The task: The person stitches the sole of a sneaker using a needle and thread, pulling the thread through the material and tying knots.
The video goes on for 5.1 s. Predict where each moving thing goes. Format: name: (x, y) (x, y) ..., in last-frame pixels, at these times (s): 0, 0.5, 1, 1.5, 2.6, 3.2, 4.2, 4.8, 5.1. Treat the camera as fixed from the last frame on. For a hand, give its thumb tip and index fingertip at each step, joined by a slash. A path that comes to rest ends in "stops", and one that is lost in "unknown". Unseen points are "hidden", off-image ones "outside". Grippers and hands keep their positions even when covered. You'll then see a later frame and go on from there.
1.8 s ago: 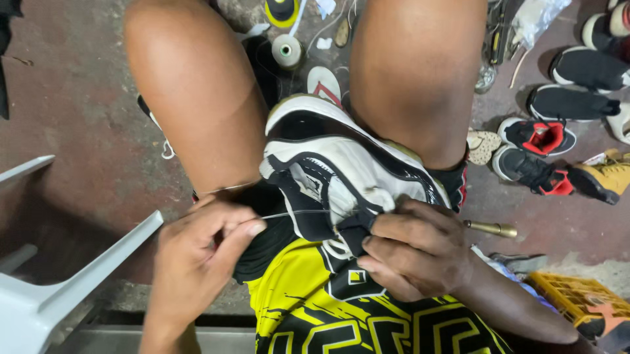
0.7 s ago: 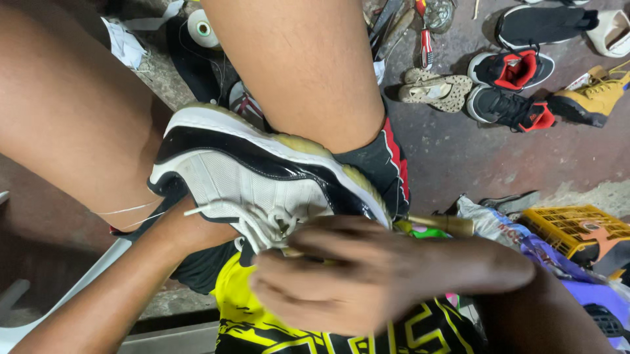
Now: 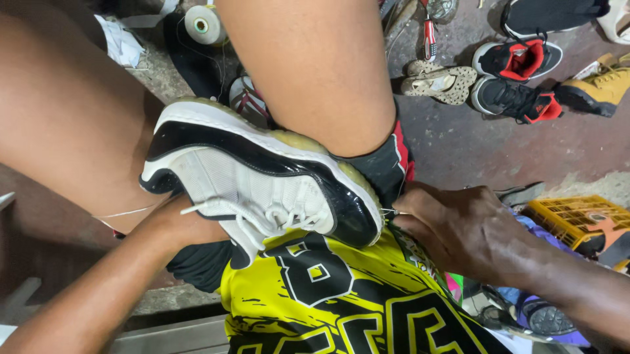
brass-handled stitching awl: (402, 212) (392, 208) (389, 210) (393, 205) (403, 206) hidden (394, 214) (389, 211) (387, 210)
white thread: (126, 212) (125, 210) (127, 205) (125, 200) (123, 207) (115, 208) (110, 198) stops
left hand: (264, 220)/(275, 180) (261, 227)/(268, 176) (260, 225)/(269, 172) (264, 226)/(274, 181) (258, 230)/(269, 174) (250, 236)/(253, 184) (255, 231)/(266, 182) (255, 223)/(263, 169) (260, 215)/(264, 167)
right hand: (403, 226)/(408, 209) (396, 213)/(396, 201) (391, 216)/(393, 198) (398, 225)/(406, 206) (404, 216)/(424, 204) (411, 220)/(398, 208) (403, 227)/(399, 214) (389, 217)/(392, 206) (387, 218)/(389, 203)

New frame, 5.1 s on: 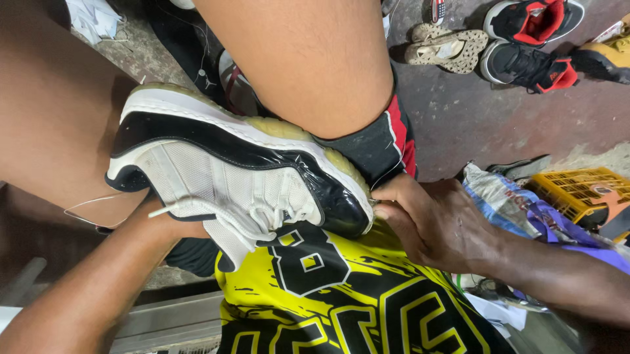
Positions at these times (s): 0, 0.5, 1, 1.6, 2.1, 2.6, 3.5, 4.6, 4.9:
brass-handled stitching awl: (381, 202) (405, 197) (429, 193) (476, 190) (451, 184) (460, 187) (437, 178) (469, 184) (466, 203)
white thread: (91, 202) (92, 195) (89, 201) (403, 196) (413, 194) (421, 199) (402, 197) (441, 206) (418, 237)
left hand: (252, 208)/(254, 157) (245, 227)/(249, 178) (244, 232)/(250, 201) (157, 251)/(154, 227) (415, 220)/(411, 205) (409, 213)/(410, 201) (401, 207)/(404, 180) (402, 230)/(437, 160) (421, 252)/(462, 146)
right hand: (382, 210)/(384, 194) (390, 211)/(392, 193) (393, 213)/(444, 191) (431, 198)/(487, 194) (416, 202)/(472, 194) (428, 203)/(478, 188) (408, 194)/(409, 190) (451, 208)/(450, 208) (422, 219)/(423, 214)

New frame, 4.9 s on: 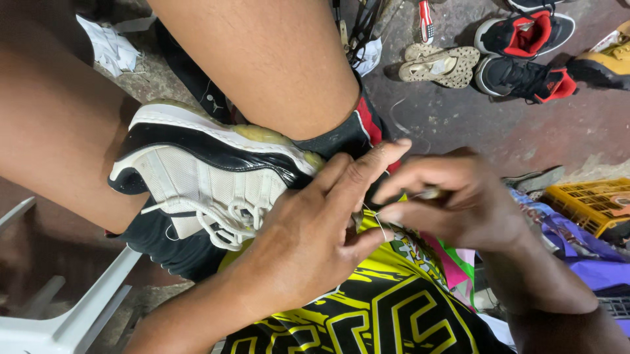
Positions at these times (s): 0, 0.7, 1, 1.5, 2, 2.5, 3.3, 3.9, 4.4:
white and black sneaker: (222, 173) (215, 176) (228, 171) (232, 175) (234, 176) (234, 175) (235, 173) (257, 172) (237, 178)
brass-handled stitching awl: (429, 192) hidden hidden hidden (432, 161) (412, 182) (373, 190) (384, 192) (372, 197)
white thread: (380, 224) (497, 73) (459, 104) (375, 170) (357, 170) (378, 182) (106, 216) (118, 210) (97, 220)
left hand: (382, 237)/(398, 132) (387, 232)/(382, 121) (395, 234)/(384, 119) (132, 237)/(137, 232) (162, 209)/(144, 184) (189, 221)/(189, 214) (65, 224)/(52, 248) (195, 211)/(186, 207) (182, 227)/(175, 206)
right hand: (390, 210)/(390, 205) (524, 80)/(531, 51) (427, 211)/(407, 177) (464, 185)/(435, 158) (431, 163)/(429, 158) (410, 203)/(400, 150) (339, 224)/(345, 163) (349, 225)/(357, 164) (340, 232)/(346, 169)

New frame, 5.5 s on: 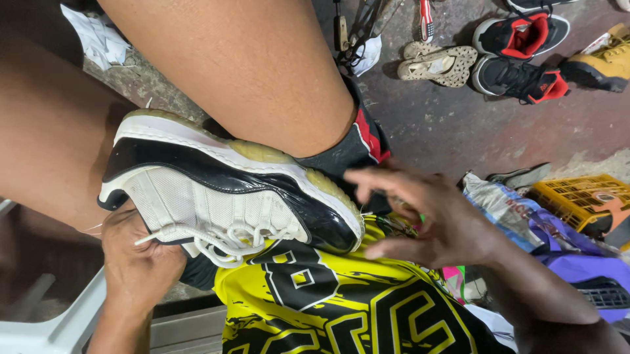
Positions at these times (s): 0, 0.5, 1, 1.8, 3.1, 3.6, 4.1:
white and black sneaker: (231, 189) (225, 191) (214, 189) (216, 197) (193, 191) (181, 190) (177, 187)
brass-handled stitching awl: (413, 218) (429, 173) (372, 191) (348, 154) (366, 220) (367, 220) (358, 218)
white thread: (366, 213) (388, 206) (95, 230) (355, 206) (67, 211) stops
left hand: (172, 226)/(187, 207) (178, 245)/(178, 228) (173, 245)/(167, 235) (152, 265)/(136, 264) (341, 266)/(339, 210) (341, 269)/(340, 205) (342, 261)/(338, 198)
right hand: (375, 243)/(370, 193) (426, 177)/(415, 193) (342, 195)/(364, 210) (329, 166)/(344, 186) (389, 238)/(360, 219) (394, 235)/(357, 215) (396, 241)/(362, 210)

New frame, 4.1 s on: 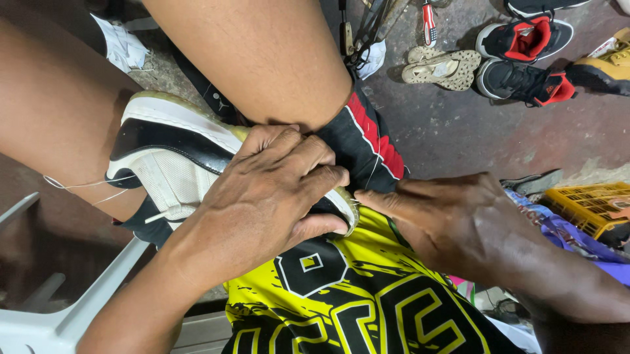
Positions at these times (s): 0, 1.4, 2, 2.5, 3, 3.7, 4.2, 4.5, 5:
white and black sneaker: (189, 159) (187, 145) (119, 155) (188, 182) (203, 188) (225, 174) (246, 173) (226, 174) (227, 172)
brass-handled stitching awl: (362, 203) (356, 203) (389, 205) (420, 189) (420, 189) (420, 189) (380, 192) (391, 191) (391, 191)
white thread: (84, 185) (84, 185) (84, 185) (169, 209) (188, 233) (126, 212) (116, 206) (122, 211) (137, 198)
left hand: (344, 235)/(342, 174) (340, 233)/(344, 178) (269, 239)/(239, 177) (130, 212)/(114, 204) (187, 238)/(167, 228) (229, 211)/(215, 208) (221, 214)/(239, 190) (229, 222)/(236, 197) (245, 215)/(257, 198)
right hand: (399, 224)/(366, 193) (375, 204)/(368, 198) (362, 201)/(353, 176) (248, 259)/(185, 236) (267, 252)/(241, 247) (270, 280)/(230, 264) (398, 197)/(387, 172) (260, 272)/(210, 248) (218, 291)/(207, 285)

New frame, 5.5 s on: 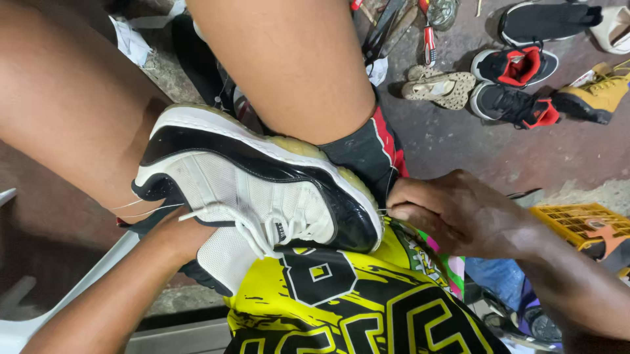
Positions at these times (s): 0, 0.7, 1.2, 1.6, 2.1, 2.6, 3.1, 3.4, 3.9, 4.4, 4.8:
white and black sneaker: (261, 189) (251, 184) (251, 185) (252, 185) (251, 183) (246, 185) (242, 176) (237, 173) (243, 174) (241, 175) (237, 177)
brass-handled stitching awl: (389, 209) (375, 204) (394, 196) (408, 191) (424, 184) (460, 183) (455, 181) (427, 183) (477, 200) (533, 90) hidden
white thread: (138, 209) (138, 208) (136, 211) (137, 211) (132, 207) (398, 193) (418, 182) (399, 183) (420, 211) (454, 129) (414, 222)
left hand: (234, 212)/(243, 203) (254, 178)/(250, 144) (259, 210)/(255, 165) (257, 214)/(256, 175) (247, 221)/(251, 190) (172, 254)/(160, 219) (398, 207)/(410, 187) (398, 193)/(393, 183) (408, 226)/(432, 156) (410, 239)/(425, 139) (417, 227)/(427, 123)
right hand: (398, 212)/(397, 205) (380, 211)/(381, 203) (381, 208)/(380, 195) (381, 211)/(391, 198) (394, 207)/(438, 193) (426, 194)/(477, 187) (417, 198)/(463, 191) (396, 230)/(395, 204) (443, 218)/(442, 214) (503, 99)/(504, 101) (482, 175)/(461, 178)

